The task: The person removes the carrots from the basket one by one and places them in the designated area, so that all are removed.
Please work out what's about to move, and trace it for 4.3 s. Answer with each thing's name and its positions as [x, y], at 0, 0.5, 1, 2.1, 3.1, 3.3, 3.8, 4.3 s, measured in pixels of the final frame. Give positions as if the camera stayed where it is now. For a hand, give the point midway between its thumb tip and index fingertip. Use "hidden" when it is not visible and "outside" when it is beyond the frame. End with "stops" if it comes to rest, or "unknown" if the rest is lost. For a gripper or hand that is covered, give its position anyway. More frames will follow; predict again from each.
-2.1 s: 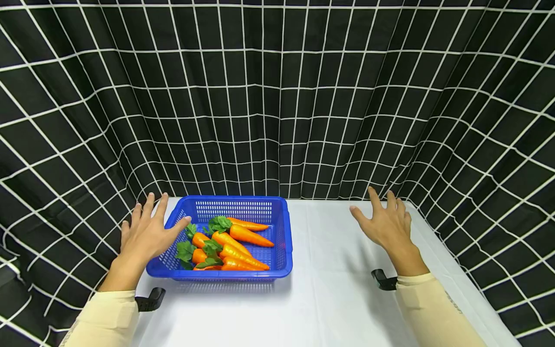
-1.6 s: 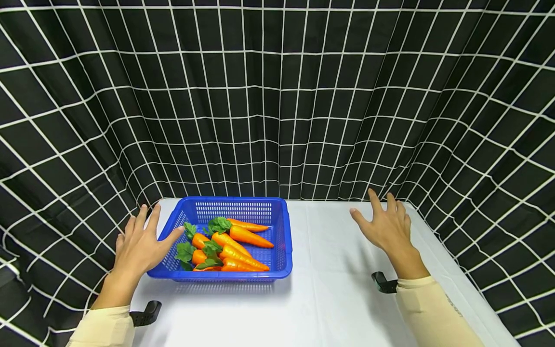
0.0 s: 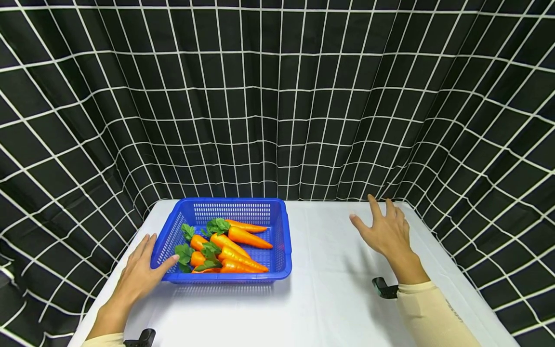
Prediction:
right hand: [368, 205] [368, 205] [364, 203] [354, 193] [326, 186] [320, 184] [298, 180] [280, 183]

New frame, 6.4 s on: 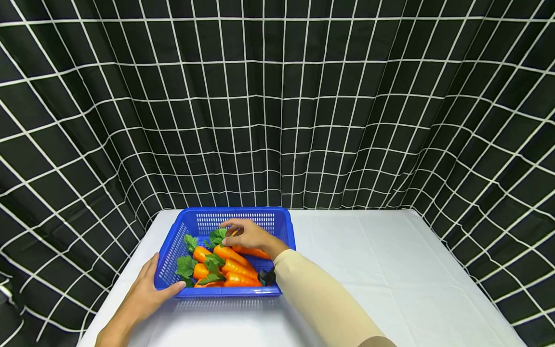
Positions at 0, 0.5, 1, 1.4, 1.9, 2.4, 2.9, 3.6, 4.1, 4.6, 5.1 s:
slender orange carrot with green leaves: [240, 269] [240, 269] [240, 269] [241, 270] [242, 270] [241, 266] [242, 251] [256, 223] [277, 215] [293, 212] [306, 214]
right hand: [225, 236] [223, 252] [224, 258] [223, 267] [227, 268] [228, 255] [235, 232] [258, 201] [281, 193] [299, 190] [312, 193]

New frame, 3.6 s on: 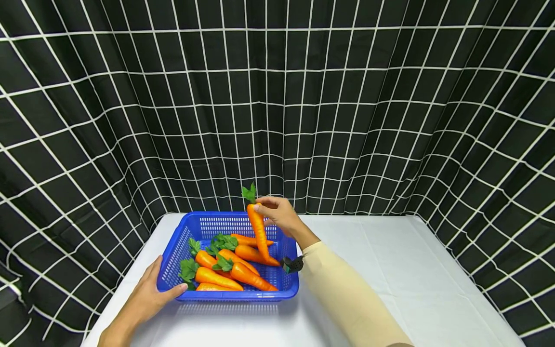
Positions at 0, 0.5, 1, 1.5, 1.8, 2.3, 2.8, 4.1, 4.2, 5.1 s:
slender orange carrot with green leaves: [258, 227] [278, 219] [294, 216] [307, 218] [309, 222] [311, 230] [309, 239] [311, 245] stops
right hand: [260, 205] [282, 197] [301, 194] [314, 198] [316, 202] [317, 211] [314, 219] [314, 229] [314, 229] [322, 224]

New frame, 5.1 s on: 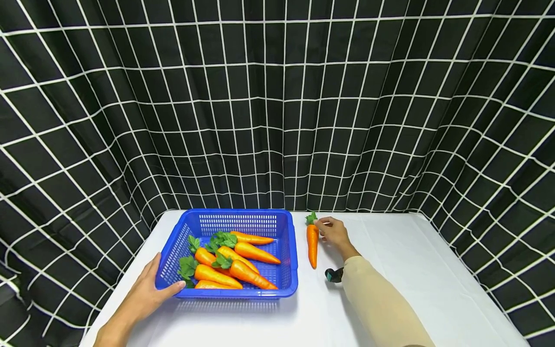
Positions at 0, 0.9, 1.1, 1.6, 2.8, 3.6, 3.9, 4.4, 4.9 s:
right hand: [322, 222] [322, 204] [320, 202] [317, 199] [282, 190] [258, 200] [251, 206] [243, 216] [238, 229]

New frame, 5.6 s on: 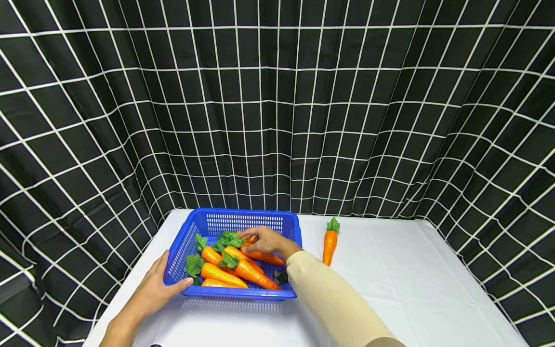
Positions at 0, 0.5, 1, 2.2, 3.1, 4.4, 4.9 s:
thick orange carrot with green leaves: [259, 254] [259, 255] [259, 256] [253, 243] [253, 232] [289, 211] [305, 210]
right hand: [246, 245] [250, 250] [257, 252] [253, 234] [256, 219] [297, 197] [314, 196]

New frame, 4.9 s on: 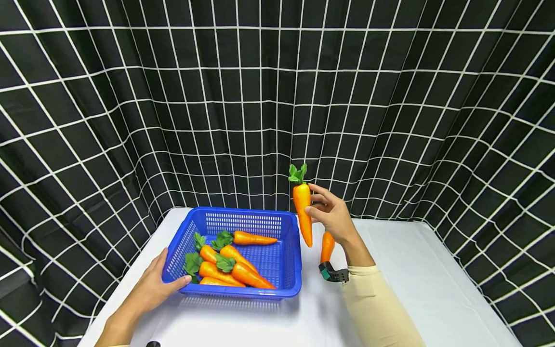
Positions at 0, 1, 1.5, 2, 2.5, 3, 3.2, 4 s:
thick orange carrot with green leaves: [304, 210] [332, 213] [341, 214] [350, 218] [354, 226] [354, 233] [354, 235] [352, 248]
right hand: [313, 197] [341, 200] [350, 202] [360, 206] [362, 215] [363, 222] [363, 225] [361, 238]

